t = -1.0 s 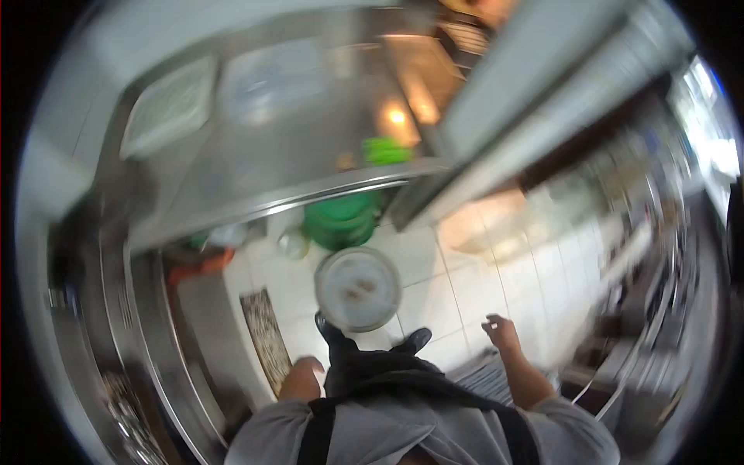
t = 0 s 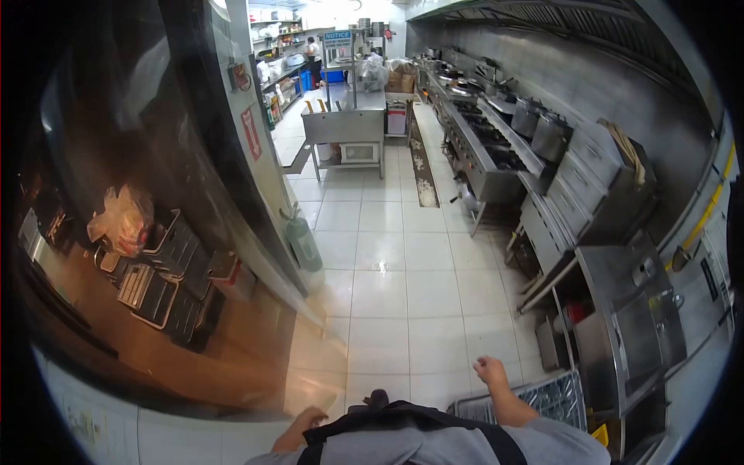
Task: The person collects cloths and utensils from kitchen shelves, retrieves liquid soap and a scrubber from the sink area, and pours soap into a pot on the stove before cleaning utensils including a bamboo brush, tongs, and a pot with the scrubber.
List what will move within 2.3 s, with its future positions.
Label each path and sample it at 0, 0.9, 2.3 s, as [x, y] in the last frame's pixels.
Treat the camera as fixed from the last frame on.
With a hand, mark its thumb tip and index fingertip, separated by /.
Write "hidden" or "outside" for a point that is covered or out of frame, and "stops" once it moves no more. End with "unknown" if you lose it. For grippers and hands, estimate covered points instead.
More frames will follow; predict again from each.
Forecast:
left hand: [328, 415]/[323, 417] [331, 265]/[329, 269] [392, 127]/[391, 130]
right hand: [475, 367]/[478, 361] [435, 164]/[437, 165] [434, 117]/[436, 118]

